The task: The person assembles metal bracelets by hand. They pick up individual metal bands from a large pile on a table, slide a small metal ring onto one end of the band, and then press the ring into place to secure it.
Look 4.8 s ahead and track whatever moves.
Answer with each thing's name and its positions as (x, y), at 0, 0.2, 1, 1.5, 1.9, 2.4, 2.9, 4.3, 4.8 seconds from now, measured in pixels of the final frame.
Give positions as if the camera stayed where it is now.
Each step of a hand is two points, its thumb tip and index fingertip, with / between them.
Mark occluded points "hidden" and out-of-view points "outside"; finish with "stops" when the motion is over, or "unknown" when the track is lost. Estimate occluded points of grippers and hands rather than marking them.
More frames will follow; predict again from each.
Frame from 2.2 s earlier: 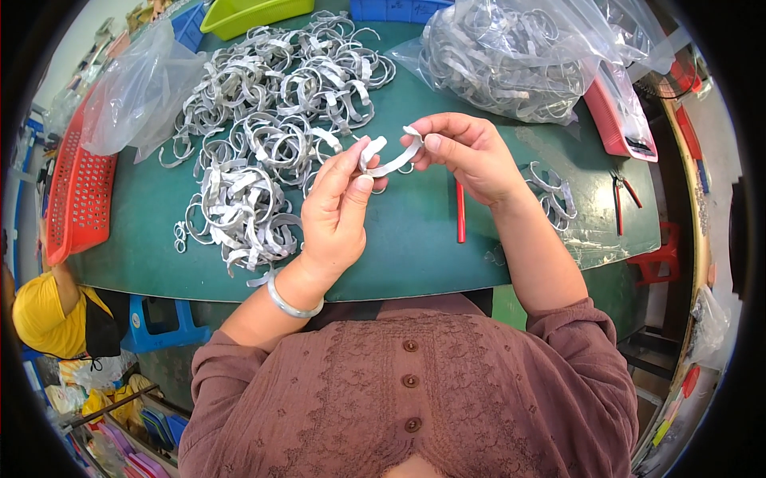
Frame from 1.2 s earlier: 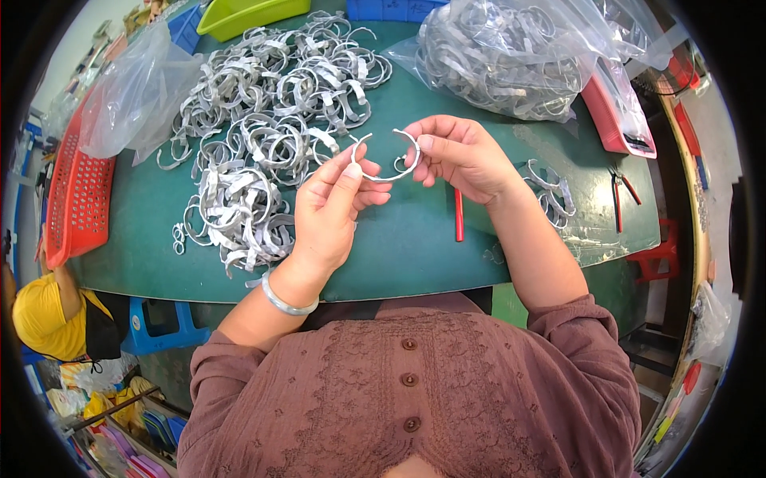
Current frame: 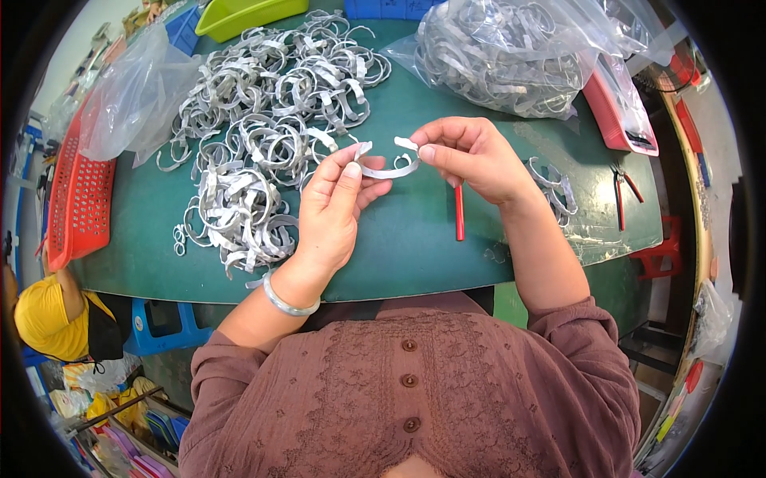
silver open metal bracelet: (388, 158) (386, 159) (384, 159) (491, 76) hidden hidden hidden hidden hidden
left hand: (352, 166)/(363, 145) (352, 166)/(361, 145) (368, 182)/(309, 120) (366, 188)/(334, 129) (390, 202)/(395, 171) (408, 224)/(421, 206) (414, 237)/(427, 219) stops
right hand: (423, 152)/(413, 146) (421, 152)/(411, 146) (420, 165)/(406, 120) (497, 81)/(495, 64) outside (383, 164)/(374, 151) (363, 171)/(366, 164) (367, 144)/(364, 142) (369, 146)/(354, 144)

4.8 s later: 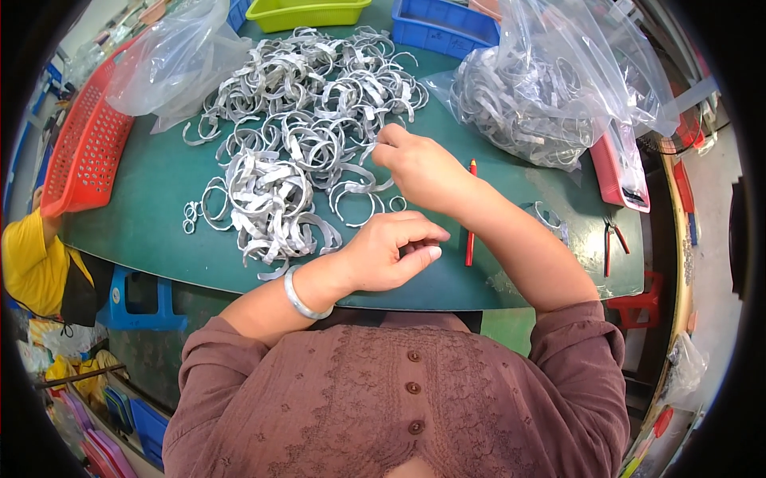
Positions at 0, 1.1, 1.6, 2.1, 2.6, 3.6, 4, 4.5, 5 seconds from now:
silver open metal bracelet: (375, 168) (380, 176) (388, 176) (416, 156) (423, 179) (425, 182) (424, 181) (423, 189) (420, 191)
left hand: (431, 250)/(442, 238) (431, 248)/(440, 236) (431, 248)/(441, 235) (392, 180)/(403, 168) (396, 185)/(407, 168) (393, 186)/(401, 167) (395, 187)/(399, 164) (411, 205)/(409, 175) (407, 200)/(400, 169)
right hand: (400, 166)/(387, 161) (393, 171)/(367, 143) (384, 159)/(361, 135) (422, 198)/(401, 173) (465, 162)/(451, 148) (456, 190)/(448, 168) (457, 193)/(449, 172) (445, 190)/(433, 175) (442, 191)/(430, 183)

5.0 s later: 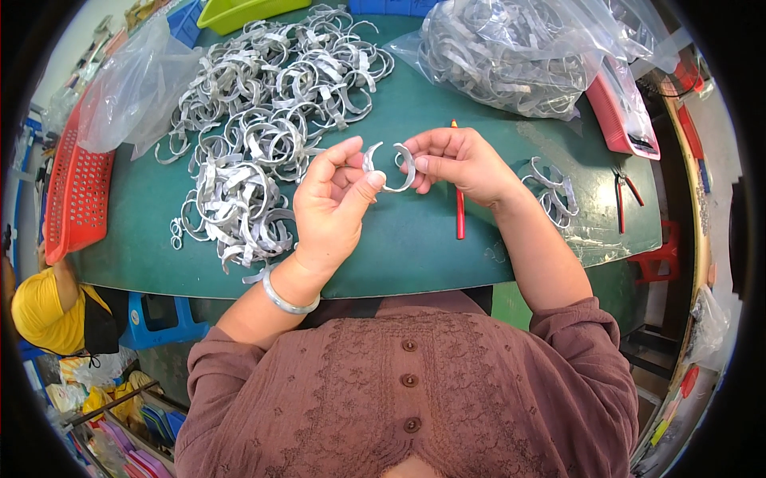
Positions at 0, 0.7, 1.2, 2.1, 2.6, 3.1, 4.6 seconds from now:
silver open metal bracelet: (390, 166) (395, 156) (396, 157) outside hidden hidden hidden
silver open metal bracelet: hidden hidden hidden (321, 165) (321, 165) (324, 164) (364, 121)
left hand: (376, 178)/(364, 146) (370, 176)/(365, 153) (371, 176)/(362, 141) (387, 193)/(394, 173) (411, 225)/(421, 209) (421, 253)/(429, 240) (367, 168)/(376, 160)
right hand: (418, 162)/(405, 155) (429, 163)/(427, 155) (434, 160)/(426, 159) outside (537, 9)/outside (356, 172)/(345, 164) (385, 161)/(383, 150)

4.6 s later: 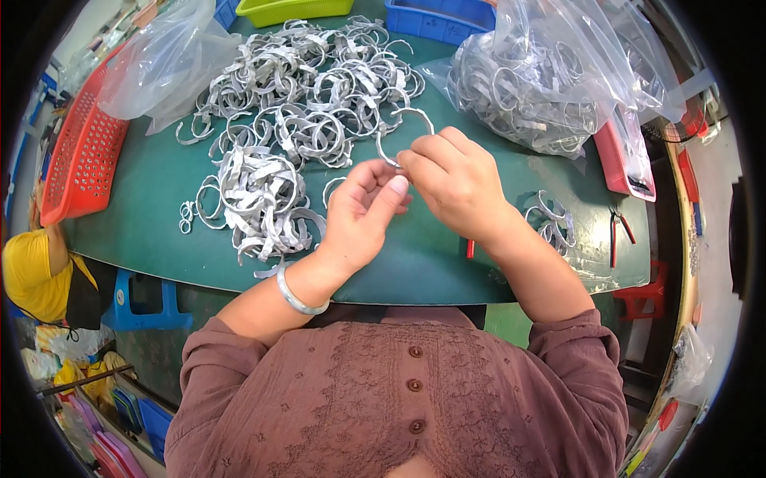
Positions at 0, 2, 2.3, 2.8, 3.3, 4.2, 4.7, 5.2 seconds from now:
silver open metal bracelet: (405, 136) (414, 165) (415, 165) (415, 161) (419, 163) (420, 168) (427, 160) (655, 41)
left hand: (397, 181)/(404, 174) (384, 172)/(389, 148) (384, 173)/(387, 147) (383, 171)/(386, 146) (400, 187)/(388, 138) (406, 197)/(379, 135) (395, 194)/(377, 140) (404, 201)/(407, 167)
right hand: (415, 176)/(415, 166) (446, 177)/(438, 153) (444, 176)/(440, 156) (445, 171)/(439, 152) (449, 170)/(446, 158) (449, 171)/(443, 136) (457, 177)/(453, 164) (664, 52)/(668, 47)

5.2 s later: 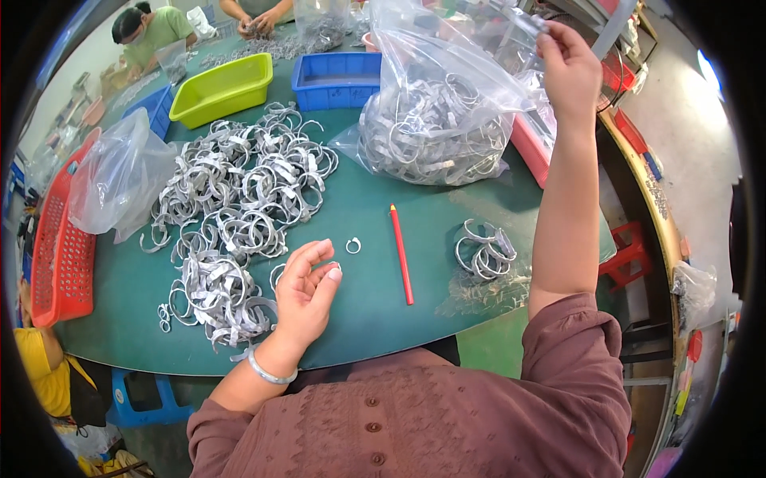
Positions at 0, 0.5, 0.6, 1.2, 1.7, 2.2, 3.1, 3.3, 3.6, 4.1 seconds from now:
silver open metal bracelet: hidden (288, 280) (288, 280) (292, 277) (320, 234) (329, 231) (325, 232) stops
left hand: (334, 272)/(329, 243) (357, 289)/(361, 275) (365, 301)/(368, 290) (381, 332)/(380, 326) (342, 271)/(340, 254) (311, 253)/(322, 237) (302, 248)/(319, 242) (302, 248)/(318, 243) (302, 251)/(315, 244) (309, 256)/(318, 248)
right hand: (542, 34)/(546, 25) (474, 58)/(467, 48) (430, 97)/(421, 88) (318, 276)/(310, 276) (354, 225)/(347, 232) (361, 221)/(351, 228) (357, 224)/(347, 233) (357, 225)/(347, 233) (355, 227)/(342, 231) (355, 229)/(340, 229)

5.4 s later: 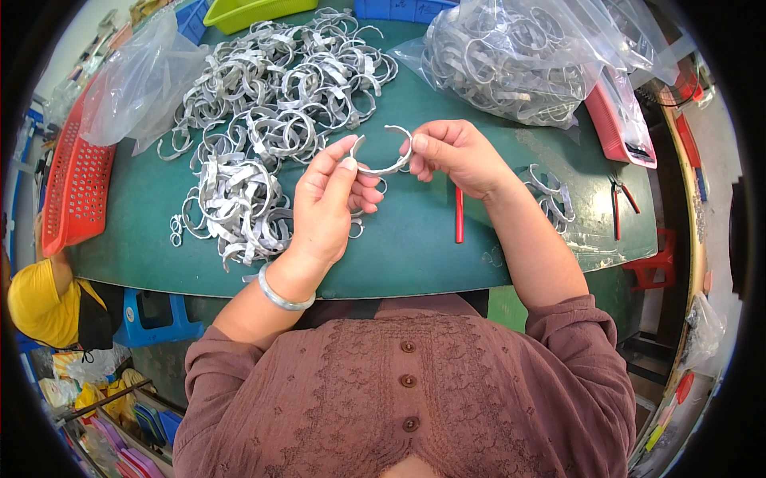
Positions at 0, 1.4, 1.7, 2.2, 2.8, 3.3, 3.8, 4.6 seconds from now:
left hand: (348, 159)/(358, 141) (356, 163)/(358, 135) (359, 167)/(355, 133) (361, 170)/(358, 135) (363, 171)/(359, 137) (365, 178)/(363, 140) (374, 186)/(378, 160) (422, 260)/(428, 254)
right hand: (415, 139)/(404, 150) (420, 135)/(402, 129) (419, 138)/(403, 122) (422, 137)/(405, 121) (427, 130)/(408, 123) (421, 135)/(410, 121) unknown

